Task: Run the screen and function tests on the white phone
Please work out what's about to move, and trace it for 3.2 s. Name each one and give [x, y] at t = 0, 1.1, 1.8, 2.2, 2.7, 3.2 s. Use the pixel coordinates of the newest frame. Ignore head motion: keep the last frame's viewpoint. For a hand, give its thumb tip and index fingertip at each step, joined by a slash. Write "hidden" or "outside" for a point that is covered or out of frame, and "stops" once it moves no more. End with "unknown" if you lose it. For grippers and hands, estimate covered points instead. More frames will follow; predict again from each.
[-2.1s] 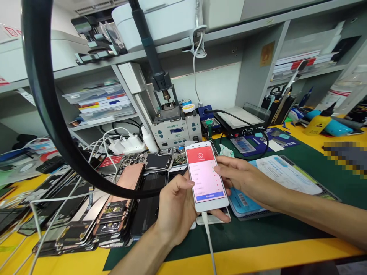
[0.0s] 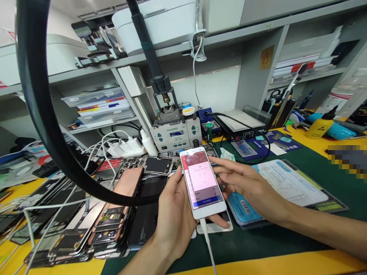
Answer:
left hand: [186, 168]/[209, 166] [193, 167]/[209, 162] [194, 170]/[217, 166] [193, 170]/[214, 164] [195, 170]/[217, 165] [186, 167]/[214, 164]
right hand: [217, 173]/[204, 154] [216, 180]/[205, 155] [218, 180]/[209, 152] [217, 180]/[207, 153] [218, 183]/[208, 152] [219, 187]/[203, 156]

